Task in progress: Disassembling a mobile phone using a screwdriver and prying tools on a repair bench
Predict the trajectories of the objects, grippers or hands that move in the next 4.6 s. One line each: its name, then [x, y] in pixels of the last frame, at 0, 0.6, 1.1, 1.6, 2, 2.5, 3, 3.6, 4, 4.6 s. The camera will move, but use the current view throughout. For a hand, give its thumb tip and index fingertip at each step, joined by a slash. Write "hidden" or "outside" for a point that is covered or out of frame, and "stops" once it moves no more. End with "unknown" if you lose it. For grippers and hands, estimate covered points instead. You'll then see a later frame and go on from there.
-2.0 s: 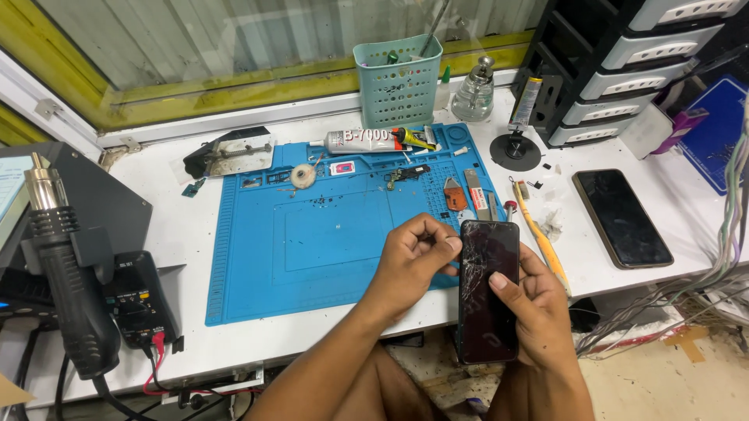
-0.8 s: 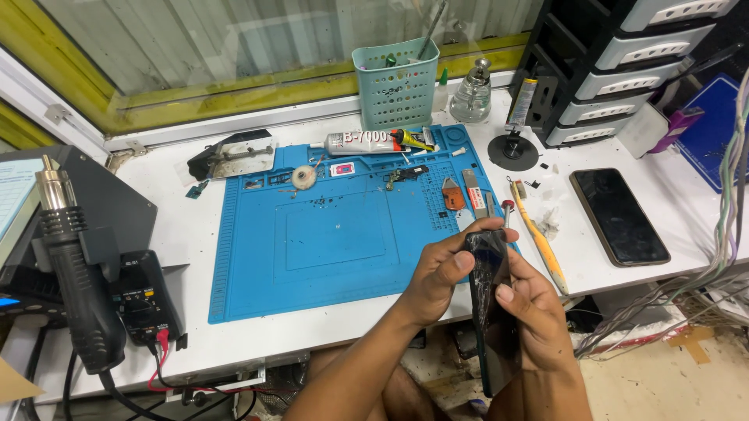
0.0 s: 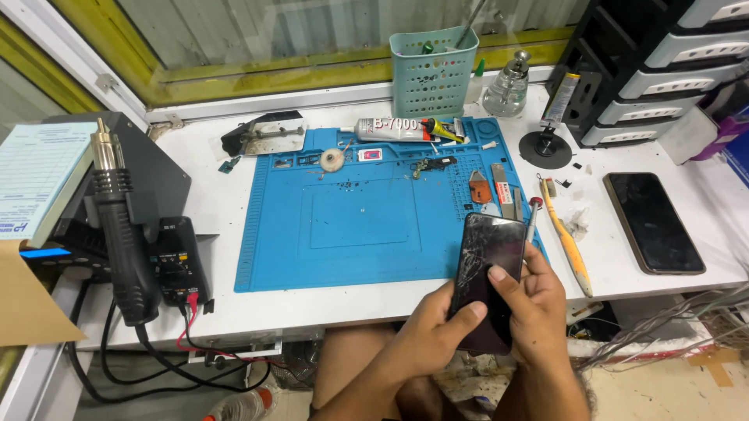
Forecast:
black phone with cracked screen: [488, 283] [457, 292] [444, 258] [450, 223] [451, 221] [451, 220] [451, 218] [452, 218] [450, 215] [454, 221]
small white tissue wad: [578, 225] [578, 225] [578, 225] [575, 219] [533, 125] hidden hidden hidden [507, 49] [477, 183]
left hand: [480, 304]/[490, 286] [445, 308]/[457, 290] [452, 232]/[462, 221] [466, 200]/[466, 190] [458, 196]/[456, 189] [454, 196]/[456, 185] [457, 193]/[467, 182] [457, 196]/[467, 183] [459, 192]/[462, 180] [469, 198]/[466, 188]
right hand: [496, 271]/[503, 240] [480, 302]/[481, 255] [477, 290]/[478, 257] [582, 232]/[577, 212] [541, 135]/[541, 120] [534, 63]/[526, 71] [528, 57]/[525, 64] [535, 50]/[527, 65] [522, 45]/[509, 41] [477, 186]/[477, 175]

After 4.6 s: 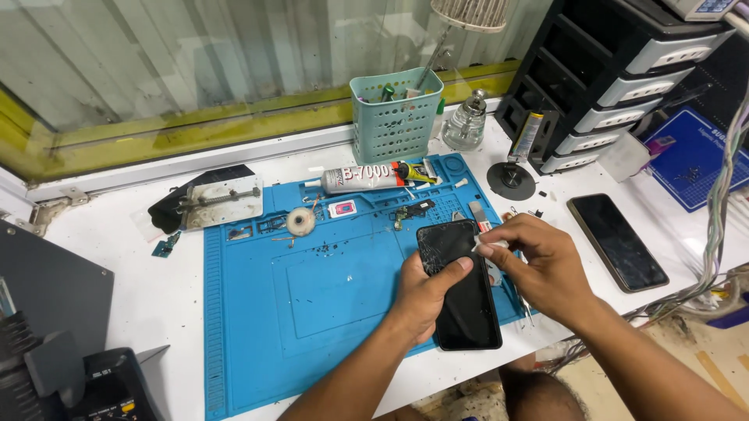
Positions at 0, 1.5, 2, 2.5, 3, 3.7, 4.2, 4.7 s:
black phone with cracked screen: [460, 285] [450, 299] [448, 311] [448, 309] [448, 306] [447, 309] [448, 315] [451, 315]
small white tissue wad: [482, 244] [515, 306] hidden hidden hidden hidden hidden hidden
left hand: [475, 260]/[464, 246] [456, 266]/[463, 264] [452, 266]/[467, 296] [458, 265]/[470, 294] [458, 265]/[474, 291] [457, 265]/[471, 288] [456, 269]/[473, 287] [464, 272]/[465, 290]
right hand: [481, 247]/[479, 235] [519, 306]/[511, 310] [474, 295]/[455, 274] [473, 289]/[453, 276] [476, 283]/[458, 277] [475, 283]/[470, 283] [512, 268]/[518, 262] [526, 282]/[518, 279]

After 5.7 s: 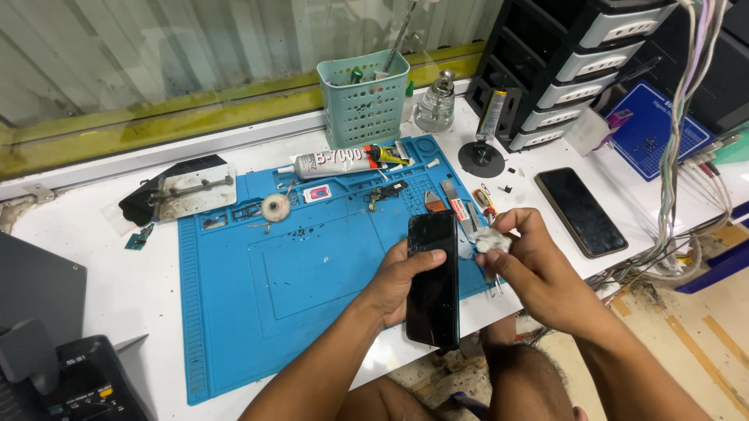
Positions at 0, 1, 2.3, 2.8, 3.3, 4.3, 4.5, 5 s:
black phone with cracked screen: [433, 280] [433, 281] [437, 284] [432, 277] [418, 264] [406, 253] [398, 241] [436, 230]
small white tissue wad: [490, 241] [450, 243] [455, 238] [454, 301] [437, 294] [435, 289] [451, 304] [476, 256]
left hand: [446, 256]/[436, 254] [447, 254]/[436, 248] [449, 254]/[442, 246] [439, 244]/[434, 238] [423, 234]/[418, 231] [405, 223]/[395, 207] [388, 214]/[378, 201] [366, 208]/[418, 201]
right hand: [503, 263]/[498, 237] [467, 259]/[448, 259] [464, 232]/[456, 232] [463, 300]/[458, 299] [448, 290]/[440, 290] [443, 286]/[437, 287] [456, 304]/[452, 305] [484, 256]/[479, 252]

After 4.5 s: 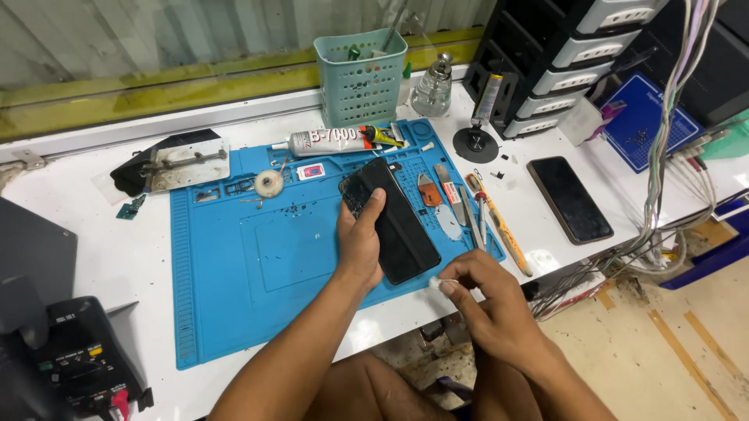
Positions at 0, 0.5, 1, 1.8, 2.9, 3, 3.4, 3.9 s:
black phone with cracked screen: [390, 221] [427, 210] [436, 283] [442, 284] [447, 274] [450, 275] [452, 280] [441, 277]
small white tissue wad: [439, 283] [466, 238] [469, 257] [456, 229] [479, 233] [485, 234] [459, 231] [457, 223]
left hand: [380, 194]/[371, 181] [358, 185]/[410, 181] [474, 270]/[455, 281] [474, 254]/[468, 262] [476, 254]/[463, 269] [480, 254]/[467, 269] [486, 269]/[472, 281] [461, 251]/[458, 247]
right hand: [443, 283]/[440, 284] [473, 238]/[468, 234] [477, 252]/[475, 253] [460, 223]/[458, 218] [481, 226]/[477, 229] [490, 228]/[484, 230] [463, 226]/[460, 223] [464, 217]/[462, 222]

